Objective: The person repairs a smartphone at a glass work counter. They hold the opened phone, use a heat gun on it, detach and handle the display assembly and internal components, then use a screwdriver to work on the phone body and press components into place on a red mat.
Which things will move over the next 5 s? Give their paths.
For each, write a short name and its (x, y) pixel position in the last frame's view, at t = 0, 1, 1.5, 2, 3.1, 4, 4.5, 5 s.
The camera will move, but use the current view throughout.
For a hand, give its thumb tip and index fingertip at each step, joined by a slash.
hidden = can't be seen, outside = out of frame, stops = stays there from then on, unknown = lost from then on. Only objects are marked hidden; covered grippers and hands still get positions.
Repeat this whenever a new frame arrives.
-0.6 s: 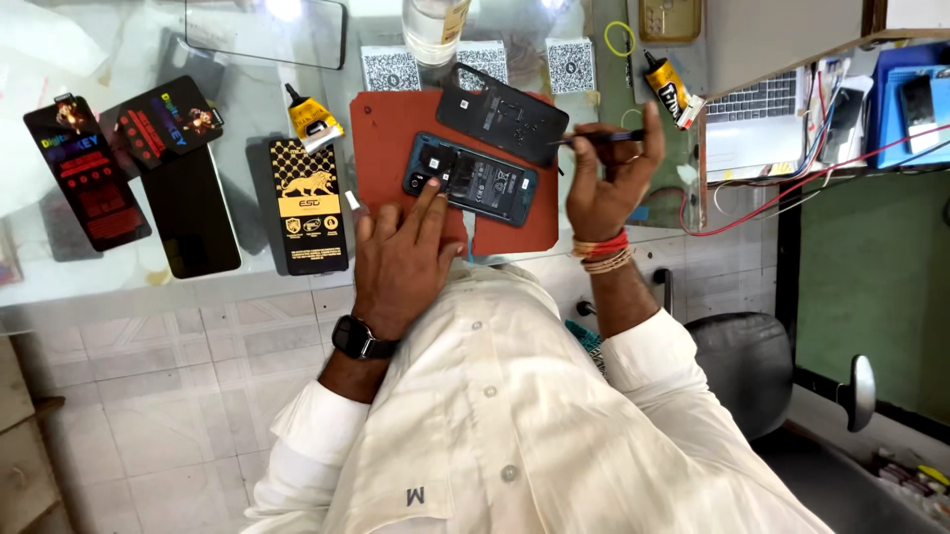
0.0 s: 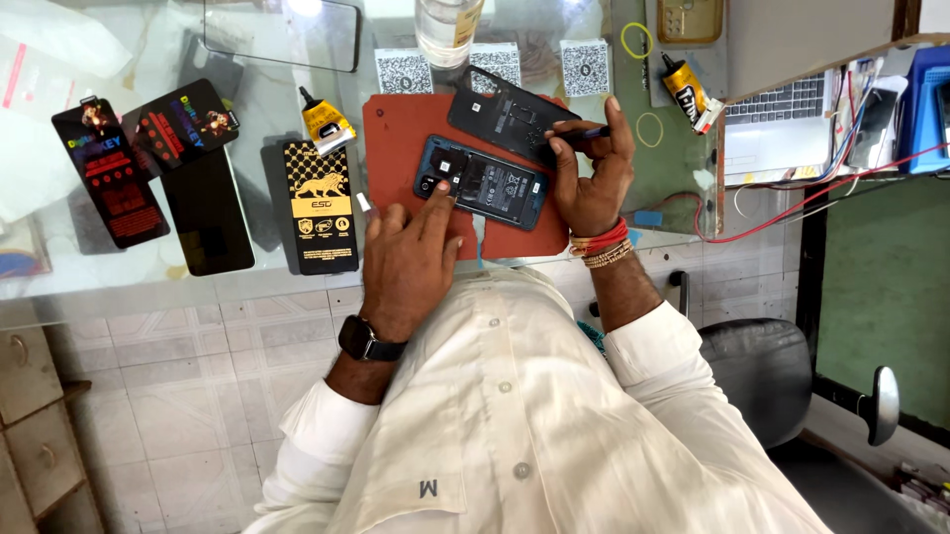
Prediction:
dark precision screwdriver: (582, 133) (599, 189) (591, 191) (590, 190) (561, 197) (560, 197) (560, 193) (553, 193)
left hand: (458, 241)/(446, 194) (519, 263)/(527, 212) (523, 269)/(518, 203) (522, 270)/(522, 205) (524, 262)/(518, 201) (528, 268)/(531, 202) (534, 264)/(530, 199) (509, 264)/(504, 201)
right hand: (559, 139)/(614, 100) (573, 193)/(642, 159) (569, 196)/(632, 162) (568, 195)/(628, 161) (553, 196)/(556, 169) (560, 188)/(558, 163) (573, 186)/(584, 145) (544, 200)/(559, 153)

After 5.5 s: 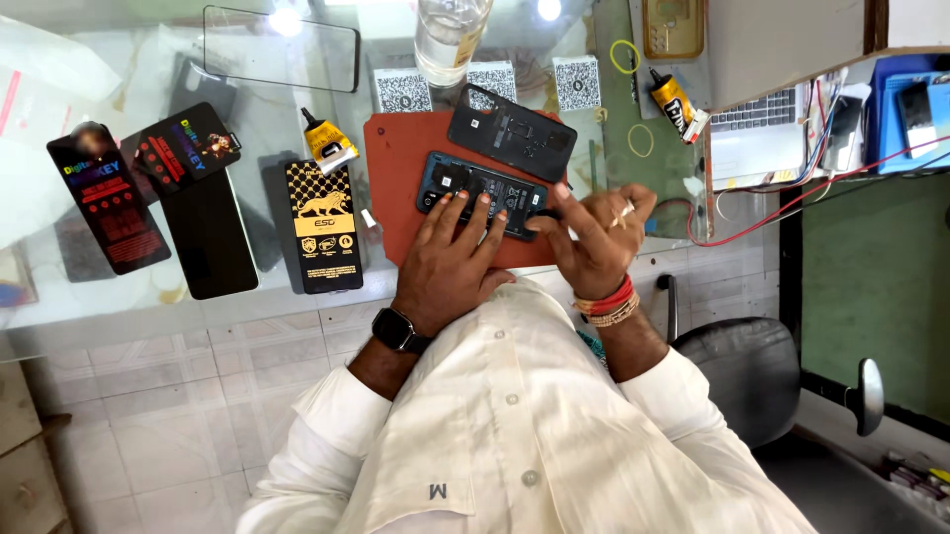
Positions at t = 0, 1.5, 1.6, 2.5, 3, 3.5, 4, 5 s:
dark precision screwdriver: (570, 218) (592, 134) (595, 135) (605, 189) (596, 183) (592, 179) (590, 182) (575, 170)
right hand: (535, 219)/(557, 179) (576, 133)/(632, 99) (581, 134)/(639, 100) (581, 190)/(653, 160) (575, 187)/(642, 153) (571, 183)/(635, 149) (569, 183)/(630, 150) (564, 173)/(588, 127)

